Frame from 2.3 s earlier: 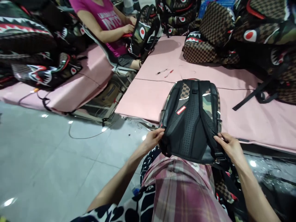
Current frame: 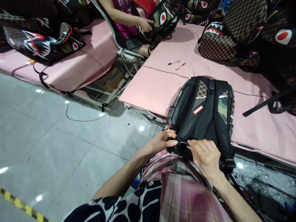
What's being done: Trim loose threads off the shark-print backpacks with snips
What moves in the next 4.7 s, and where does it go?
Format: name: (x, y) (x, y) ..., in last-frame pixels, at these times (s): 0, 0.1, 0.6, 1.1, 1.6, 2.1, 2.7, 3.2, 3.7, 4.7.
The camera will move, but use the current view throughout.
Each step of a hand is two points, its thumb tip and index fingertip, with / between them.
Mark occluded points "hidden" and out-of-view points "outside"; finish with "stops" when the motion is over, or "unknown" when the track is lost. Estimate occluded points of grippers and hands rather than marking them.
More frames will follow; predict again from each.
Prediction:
black, camo and checkered shark-print backpack: (203, 120) (203, 120) (203, 121) (203, 121) (204, 121) (204, 121) (200, 122) (208, 120) (206, 107) (211, 109)
small black thread snips: (185, 143) (188, 144) (183, 143) (199, 139) (199, 135) (189, 124) (227, 124) (251, 120) (255, 101) (259, 111)
left hand: (181, 143)/(178, 144) (180, 143)/(178, 144) (178, 142)/(177, 144) (176, 132)/(173, 130) (160, 100)/(162, 100) (179, 107)/(177, 111) (178, 110)/(176, 114) (198, 77)/(198, 78) (242, 69)/(244, 69) (244, 77)/(233, 79)
right hand: (192, 146)/(188, 143) (192, 146)/(190, 143) (189, 145)/(186, 142) (195, 141)/(195, 136) (196, 137)/(196, 132) (189, 126)/(190, 121) (221, 123)/(223, 119) (239, 116)/(235, 114) (249, 100)/(248, 105) (250, 107)/(243, 108)

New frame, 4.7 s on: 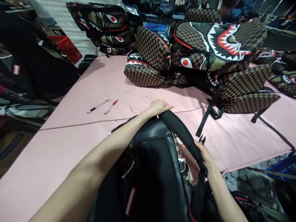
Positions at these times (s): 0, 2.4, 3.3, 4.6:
black, camo and checkered shark-print backpack: (150, 173) (130, 211) (135, 201) (135, 216)
small black thread snips: (202, 141) hidden (154, 139) (145, 198)
left hand: (173, 106)/(163, 112) (64, 143)/(73, 135) (128, 144)/(132, 147) (134, 150)/(127, 158)
right hand: (193, 140)/(188, 142) (155, 172)/(151, 160) (150, 143)/(154, 136) (144, 182)/(145, 183)

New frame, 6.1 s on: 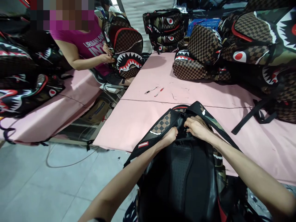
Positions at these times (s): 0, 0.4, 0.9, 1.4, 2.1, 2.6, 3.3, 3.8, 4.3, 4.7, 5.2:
black, camo and checkered shark-print backpack: (180, 163) (181, 160) (181, 143) (185, 171) (180, 182) (179, 178) (184, 171) stops
small black thread snips: hidden hidden hidden (204, 163) (196, 165) (193, 151) (197, 148) (199, 149) hidden hidden hidden
left hand: (176, 134)/(178, 136) (179, 135)/(179, 136) (182, 138)/(185, 143) (171, 169)/(175, 177) (173, 179)/(174, 184) unknown
right hand: (187, 130)/(186, 128) (185, 130)/(185, 130) (189, 127)/(187, 127) (199, 167)/(196, 157) (191, 168)/(190, 167) (189, 154)/(188, 153) (197, 148)/(194, 147) (199, 150)/(197, 148) (190, 146)/(191, 148) (192, 143)/(192, 144) (199, 152)/(197, 152)

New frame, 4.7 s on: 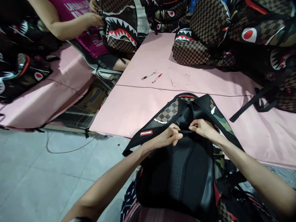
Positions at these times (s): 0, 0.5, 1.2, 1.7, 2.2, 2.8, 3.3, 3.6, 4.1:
black, camo and checkered shark-print backpack: (179, 154) (182, 154) (178, 151) (179, 153) (179, 151) (177, 152) (184, 148) (189, 148) (196, 154)
small black thread snips: hidden hidden hidden (208, 128) (210, 154) (213, 217) outside (219, 221) (175, 215)
left hand: (182, 134)/(177, 141) (176, 155)/(184, 150) (176, 151)/(183, 145) (185, 126)/(183, 128) (153, 119)/(157, 120) (142, 169)/(148, 154) (153, 198)/(158, 164) (162, 197)/(164, 166) (170, 194)/(172, 172)
right hand: (190, 128)/(190, 129) (197, 136)/(194, 136) (190, 136)/(188, 137) (201, 129)/(202, 121) (205, 157)/(201, 147) (204, 211)/(202, 202) (240, 210)/(228, 201) (217, 218)/(216, 202) (178, 208)/(179, 208)

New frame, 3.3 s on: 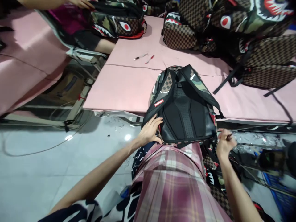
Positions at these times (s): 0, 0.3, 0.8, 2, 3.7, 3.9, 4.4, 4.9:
black, camo and checkered shark-print backpack: (183, 106) (186, 105) (192, 108) (187, 103) (178, 106) (179, 104) (182, 105) (184, 99)
small black thread snips: (228, 136) (210, 141) (181, 148) (216, 139) (209, 133) (213, 134) (250, 109) (243, 103)
left hand: (162, 144)/(163, 122) (168, 144)/(168, 121) (175, 140)/(175, 123) (167, 136)/(169, 126) unknown
right hand: (221, 131)/(214, 132) (208, 143)/(207, 137) (183, 143)/(183, 146) (213, 135)/(210, 135) (204, 131)/(207, 132) (208, 130)/(209, 131) (230, 106)/(230, 105) (230, 100)/(229, 101)

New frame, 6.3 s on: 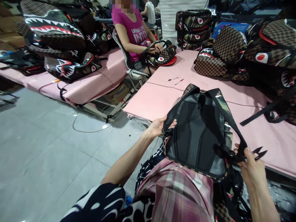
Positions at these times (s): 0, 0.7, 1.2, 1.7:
small black thread snips: (258, 154) (253, 161) (236, 203) hidden
left hand: (167, 117)/(174, 119) (158, 145)/(159, 143) unknown
right hand: (246, 148)/(238, 147) (245, 157)/(237, 156) (231, 209)/(231, 210) unknown

